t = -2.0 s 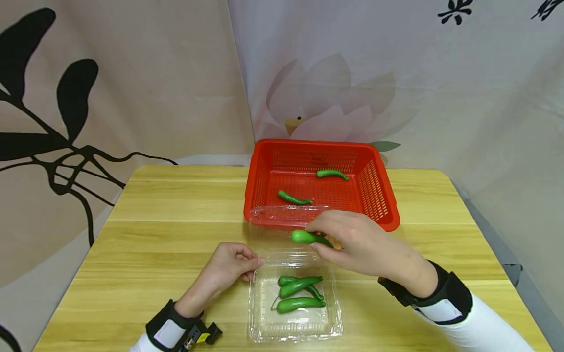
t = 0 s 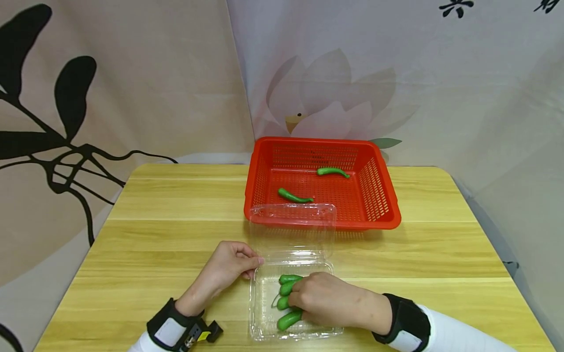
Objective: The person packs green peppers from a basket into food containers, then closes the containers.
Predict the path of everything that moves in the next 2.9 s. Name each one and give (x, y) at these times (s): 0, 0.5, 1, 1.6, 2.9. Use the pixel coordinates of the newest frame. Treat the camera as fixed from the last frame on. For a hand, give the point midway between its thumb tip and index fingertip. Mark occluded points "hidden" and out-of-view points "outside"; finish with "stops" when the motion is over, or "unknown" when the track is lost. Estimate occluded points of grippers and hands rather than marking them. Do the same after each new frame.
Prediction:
right hand: (298, 313) (290, 301) (294, 263) (301, 194) (316, 152)

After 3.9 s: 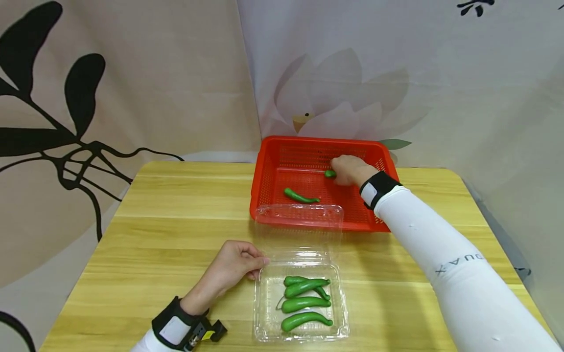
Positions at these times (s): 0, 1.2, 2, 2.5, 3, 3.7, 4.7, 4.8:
green pepper: (330, 174) (336, 163) (338, 158) (335, 160) (337, 166) (333, 200) (308, 275) (305, 285)
right hand: (331, 179) (335, 169) (338, 163) (335, 167) (337, 174) (333, 208) (308, 279) (307, 287)

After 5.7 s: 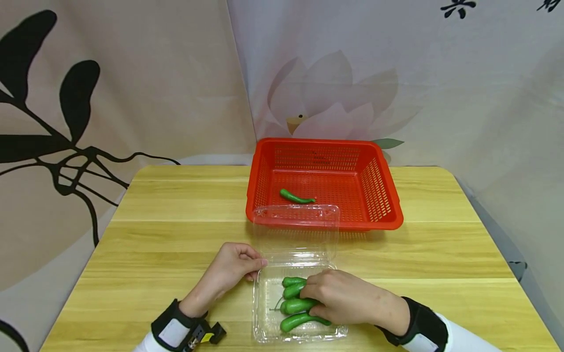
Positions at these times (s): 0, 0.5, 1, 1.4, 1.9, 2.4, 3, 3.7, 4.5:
right hand: (304, 310) (307, 312) (304, 313) (301, 295) (304, 243) (306, 195) (298, 167) (297, 188) (298, 203)

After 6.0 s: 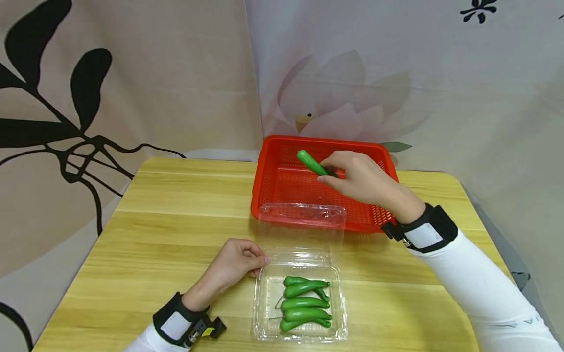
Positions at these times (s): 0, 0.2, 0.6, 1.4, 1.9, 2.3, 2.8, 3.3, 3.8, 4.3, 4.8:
green pepper: (315, 165) (320, 176) (317, 223) (303, 289) (303, 298) (304, 297) (314, 274) stops
left hand: (265, 261) (265, 261) (266, 261) (266, 261) (266, 260) (266, 259) (268, 259) (270, 259) (272, 255) (272, 252) (270, 251)
right hand: (316, 178) (322, 189) (318, 231) (308, 294) (308, 302) (309, 298) (330, 254) (353, 211) (352, 221) (358, 249) (360, 290)

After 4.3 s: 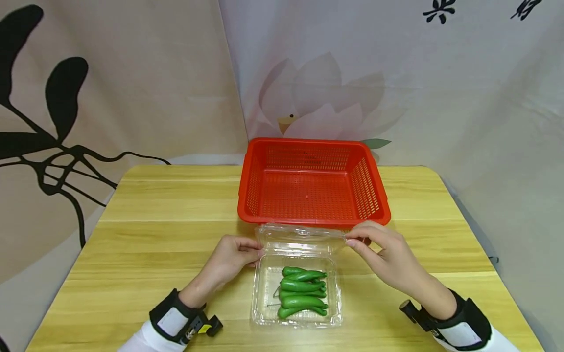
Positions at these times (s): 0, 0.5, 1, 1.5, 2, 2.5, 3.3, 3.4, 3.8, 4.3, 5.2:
left hand: (261, 252) (258, 251) (258, 248) (254, 273) (260, 292) (260, 295) stops
right hand: (342, 243) (345, 282) (341, 301) (339, 305) (337, 305) (344, 293) (339, 303) stops

